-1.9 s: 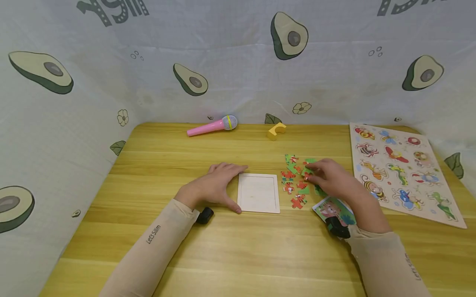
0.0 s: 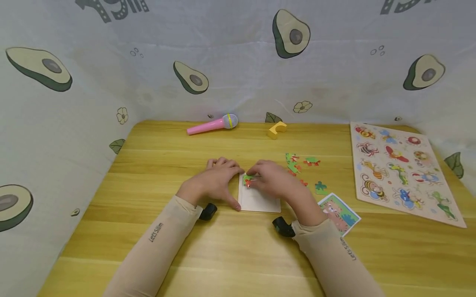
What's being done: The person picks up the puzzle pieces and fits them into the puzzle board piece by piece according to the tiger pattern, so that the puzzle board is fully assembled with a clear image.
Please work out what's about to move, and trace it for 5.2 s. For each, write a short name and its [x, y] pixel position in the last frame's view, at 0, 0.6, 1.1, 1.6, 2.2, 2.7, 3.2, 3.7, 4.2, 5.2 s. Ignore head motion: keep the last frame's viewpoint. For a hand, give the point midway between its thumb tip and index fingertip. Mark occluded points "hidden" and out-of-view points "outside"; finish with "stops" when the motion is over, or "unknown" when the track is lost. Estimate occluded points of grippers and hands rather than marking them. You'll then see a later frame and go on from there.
right hand: [257, 181] [257, 182] [258, 183] [257, 183] [259, 181] [279, 170] [293, 185] [295, 187] [294, 188] [297, 192]

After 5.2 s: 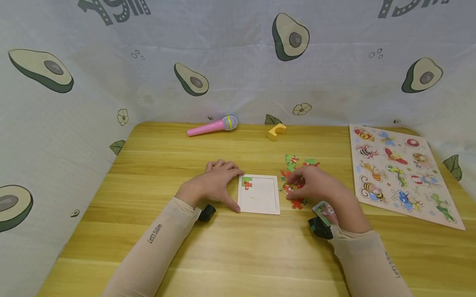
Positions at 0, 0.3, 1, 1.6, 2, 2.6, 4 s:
edge puzzle piece with tiger face: [287, 189] [286, 190] [287, 190] [288, 187] [270, 191] [252, 191] [247, 190]
right hand: [296, 193] [296, 194] [295, 194] [299, 191] [282, 194] [263, 195] [257, 195]

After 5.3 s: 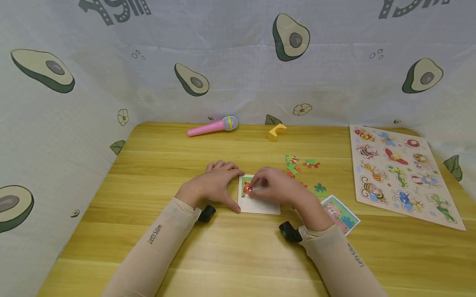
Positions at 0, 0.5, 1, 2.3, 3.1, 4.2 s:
right hand: [258, 194] [258, 194] [281, 189] [314, 193] [309, 200] [302, 199]

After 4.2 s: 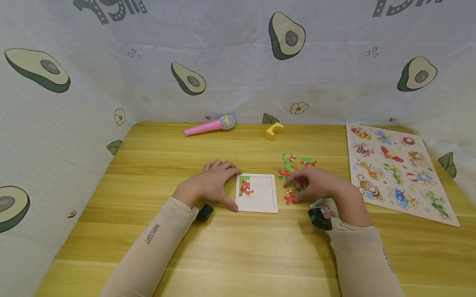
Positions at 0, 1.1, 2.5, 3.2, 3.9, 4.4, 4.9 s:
orange tiger center puzzle piece: [291, 197] [288, 197] [284, 191] [282, 188] [259, 188] [258, 191] [255, 191]
right hand: [299, 197] [296, 200] [293, 192] [293, 188] [269, 188] [267, 191] [265, 190]

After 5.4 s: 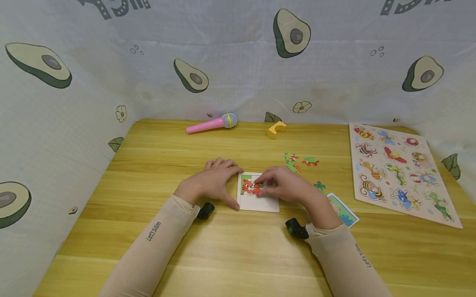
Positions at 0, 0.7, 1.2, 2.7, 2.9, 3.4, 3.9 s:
right hand: [264, 191] [263, 193] [263, 194] [302, 174] [306, 177] [308, 187] [307, 190]

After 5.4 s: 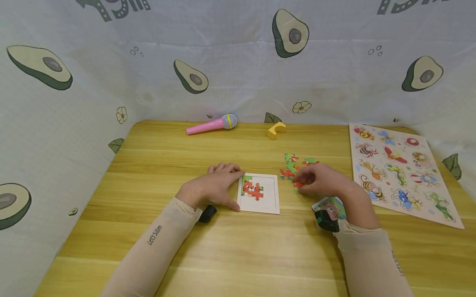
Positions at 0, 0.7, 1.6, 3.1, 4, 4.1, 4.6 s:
green and orange edge puzzle piece: [299, 185] [300, 185] [298, 185] [269, 190] stops
right hand: [304, 188] [304, 190] [306, 189] [278, 195] stops

